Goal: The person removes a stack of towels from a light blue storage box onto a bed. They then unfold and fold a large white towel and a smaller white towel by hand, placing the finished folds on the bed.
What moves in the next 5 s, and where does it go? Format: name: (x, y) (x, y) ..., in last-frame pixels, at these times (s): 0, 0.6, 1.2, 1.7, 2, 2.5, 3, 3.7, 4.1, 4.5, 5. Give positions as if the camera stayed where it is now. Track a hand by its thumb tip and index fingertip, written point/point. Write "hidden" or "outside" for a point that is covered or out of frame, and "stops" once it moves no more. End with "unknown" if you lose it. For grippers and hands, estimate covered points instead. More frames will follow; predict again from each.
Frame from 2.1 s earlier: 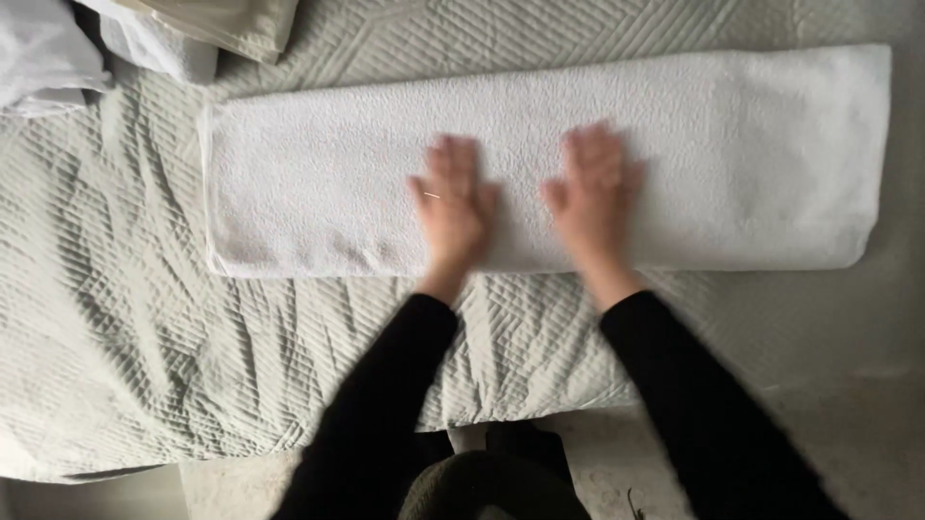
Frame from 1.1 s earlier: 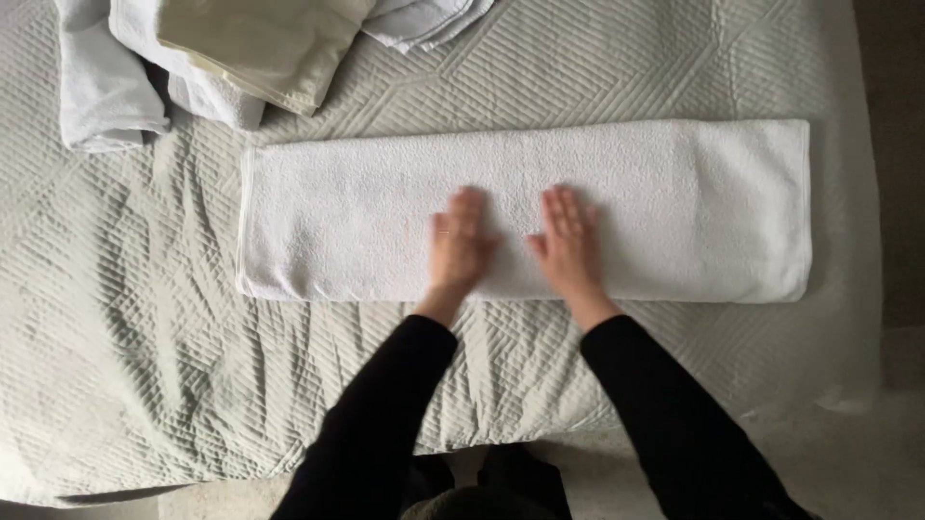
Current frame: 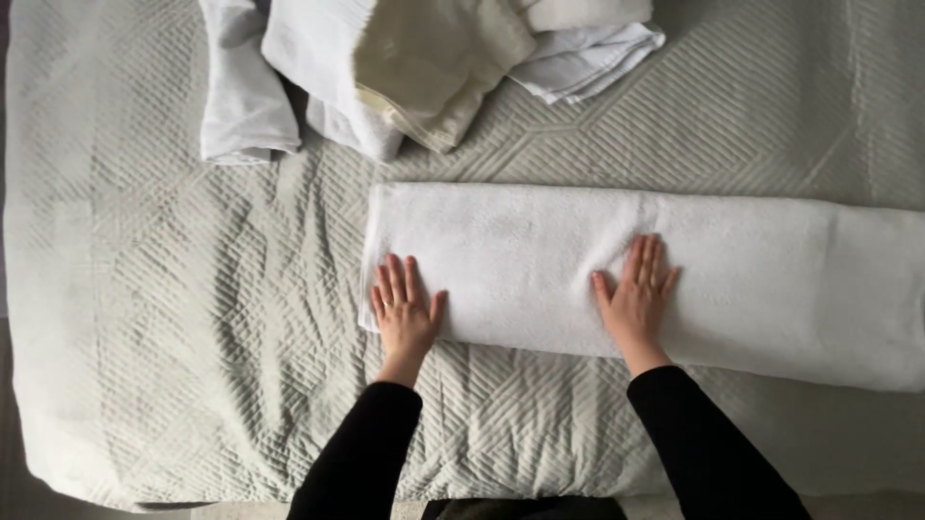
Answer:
large white towel: (658, 277) (634, 274) (638, 285) (792, 241) outside (834, 5) (594, 319) (595, 319) (594, 318) (603, 320) (596, 308)
left hand: (443, 294)/(407, 259) (512, 350)/(497, 323) (569, 305)/(542, 286) (700, 168)/(647, 107) outside (642, 88)/(636, 60) (522, 423)/(522, 409) (553, 391)/(546, 359) (531, 372)/(528, 344) (537, 370)/(534, 345) (531, 332)/(514, 319)
right hand: (593, 275)/(640, 240) (533, 226)/(560, 198) (566, 237)/(589, 224) outside unknown

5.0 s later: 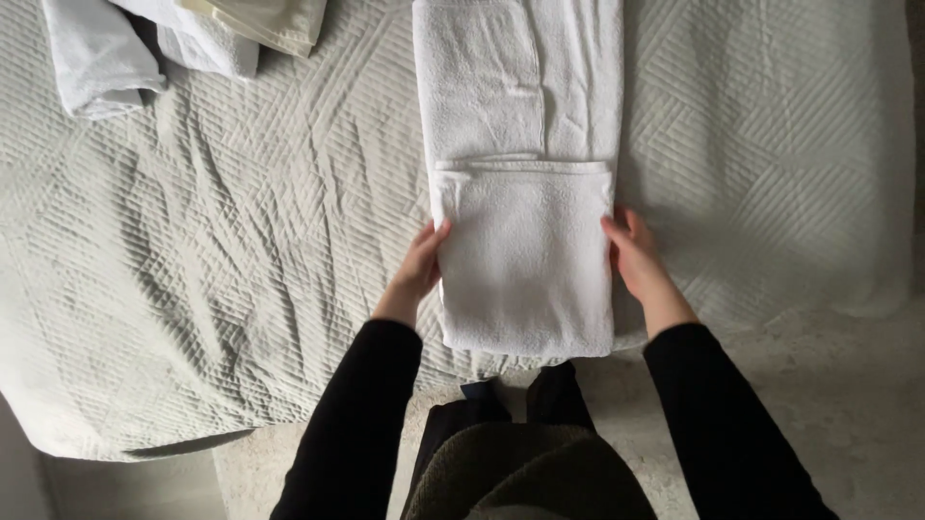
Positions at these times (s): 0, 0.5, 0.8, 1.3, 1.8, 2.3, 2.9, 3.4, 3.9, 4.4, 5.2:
large white towel: (523, 181) (523, 185) (524, 184) (526, 188) (546, 72) (521, 95) (513, 98) (525, 73) (535, 87) (591, 48) (583, 81)
left hand: (456, 213)/(449, 212) (467, 306)/(466, 305) (457, 301)/(454, 310) (470, 351)/(473, 324) (375, 13)/(429, 25) (454, 127)/(437, 126) (447, 52)/(444, 74) (450, 14)/(444, 43) (486, 176)/(473, 184) (563, 61)/(561, 30) (486, 83)/(498, 119)
right hand: (604, 212)/(615, 201) (575, 309)/(615, 276) (576, 316)/(625, 277) (609, 355)/(595, 326) (667, 4)/(644, 37) (580, 96)/(609, 80) (568, 74)/(589, 86) outside/(599, 12) (616, 131)/(643, 127) (622, 70)/(656, 22) (650, 85)/(639, 118)

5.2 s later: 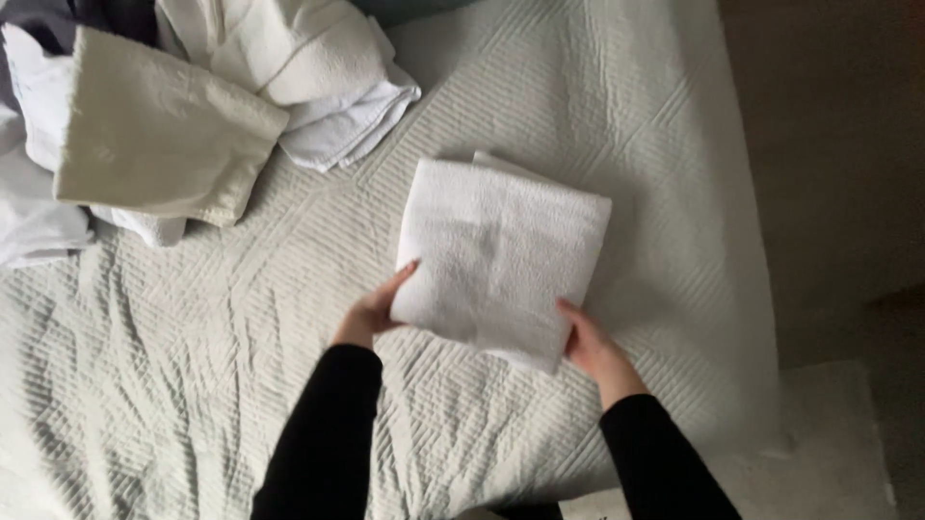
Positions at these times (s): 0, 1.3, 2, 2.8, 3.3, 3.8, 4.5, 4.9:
large white towel: (500, 260) (607, 119) stops
small cream towel: (166, 133) (166, 133) (158, 132) (37, 337) (4, 386) stops
white towel with teal pattern: (40, 101) (40, 101) (28, 124) (45, 191) outside stops
smooth off-white cloth: (144, 227) (144, 227) (144, 227) (144, 227) (164, 138) (75, 139) outside outside
beige ribbed towel: (282, 46) (282, 46) (282, 46) (282, 46) (282, 46) (282, 46) (282, 46) (281, 28)
left hand: (411, 260)/(428, 278) (386, 251)/(424, 253) (169, 173)/(117, 132) (144, 267)/(157, 270) (244, 198)/(198, 153) (54, 152)/(26, 165) (234, 188)/(209, 157) (253, 80)/(248, 105)
right hand: (548, 287)/(549, 295) (538, 247)/(547, 238) (277, 253)/(290, 227) (406, 248)/(411, 250) (379, 253)/(396, 276) (374, 256)/(392, 280) (375, 258)/(393, 282) (379, 265)/(394, 289)

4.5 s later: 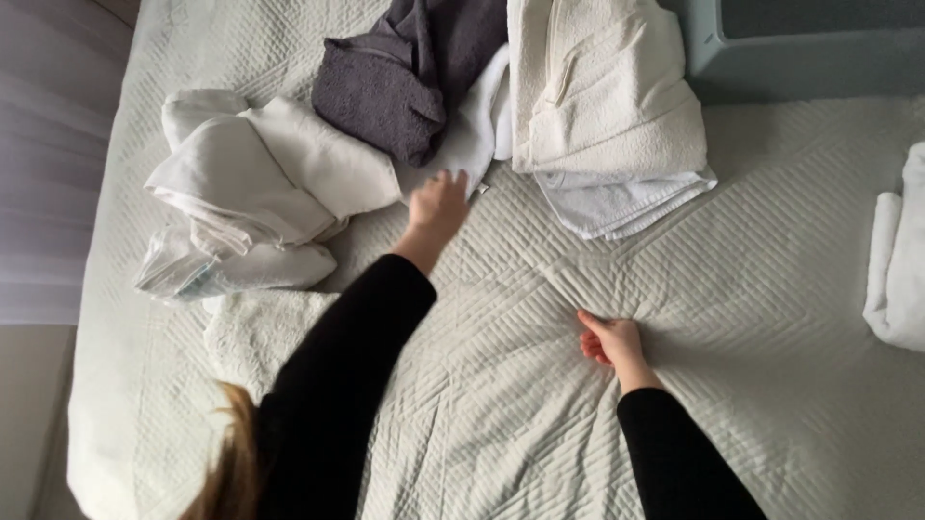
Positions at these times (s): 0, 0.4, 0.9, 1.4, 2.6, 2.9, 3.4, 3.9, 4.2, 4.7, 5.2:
beige ribbed towel: (604, 90) (599, 86) (705, 155) (637, 241) stops
smaller white towel: (470, 137) (470, 137) (470, 137) (452, 120) hidden hidden hidden hidden hidden hidden hidden
left hand: (465, 208)/(456, 176) (539, 125)/(505, 138) (593, 196)/(593, 164) (455, 179)/(451, 183) unknown

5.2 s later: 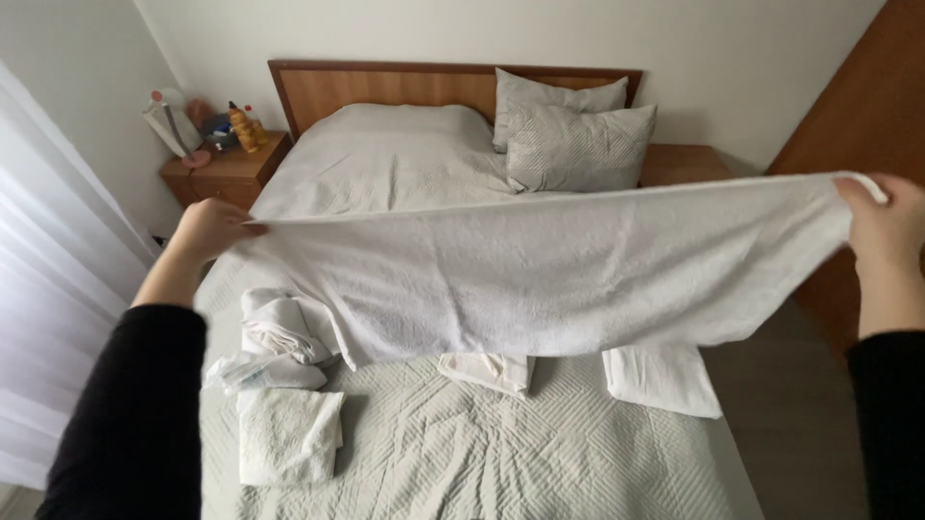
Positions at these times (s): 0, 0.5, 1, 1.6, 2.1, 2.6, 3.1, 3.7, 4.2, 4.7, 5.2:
smaller white towel: (542, 274) (501, 384) (518, 283) (523, 380) (543, 313) (522, 273) (520, 365) (537, 423) outside outside outside
left hand: (271, 228)/(254, 233) (393, 194)/(392, 190) (535, 221)/(538, 185) (526, 280)/(511, 291) (400, 319)/(411, 297) (398, 215)/(389, 194) (422, 284)/(418, 273) (417, 462)/(423, 439) outside outside outside
right hand: (836, 177)/(857, 171) (631, 220)/(637, 227) (547, 191)/(539, 198) (542, 237)/(549, 239) (648, 219)/(655, 219) (666, 227)/(667, 226) (640, 303)/(650, 291) (670, 469)/(668, 445) outside outside outside

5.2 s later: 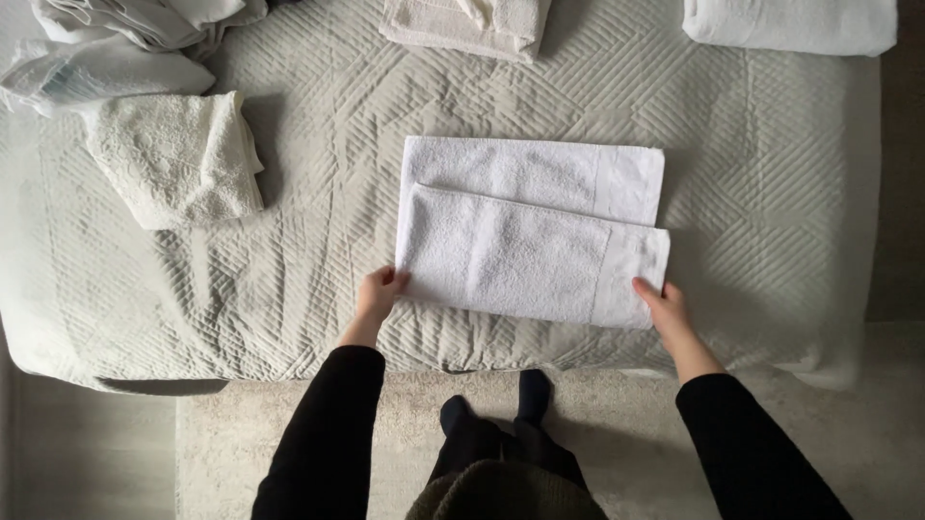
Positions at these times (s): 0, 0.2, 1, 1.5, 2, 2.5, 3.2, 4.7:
smaller white towel: (532, 231) (535, 232) (540, 267) (551, 269) (551, 187) (534, 171) (531, 176) outside
left hand: (412, 272)/(406, 273) (416, 276)/(407, 274) (437, 330)/(447, 328) (550, 227)/(528, 170) (484, 132)/(467, 133) (404, 168)/(389, 168) (384, 168)/(375, 166) unknown
right hand: (628, 278)/(640, 284) (638, 277)/(652, 282) (615, 287)/(644, 293) (615, 317)/(645, 303) (677, 150)/(694, 127) (620, 163)/(655, 145) (631, 190)/(647, 183) unknown

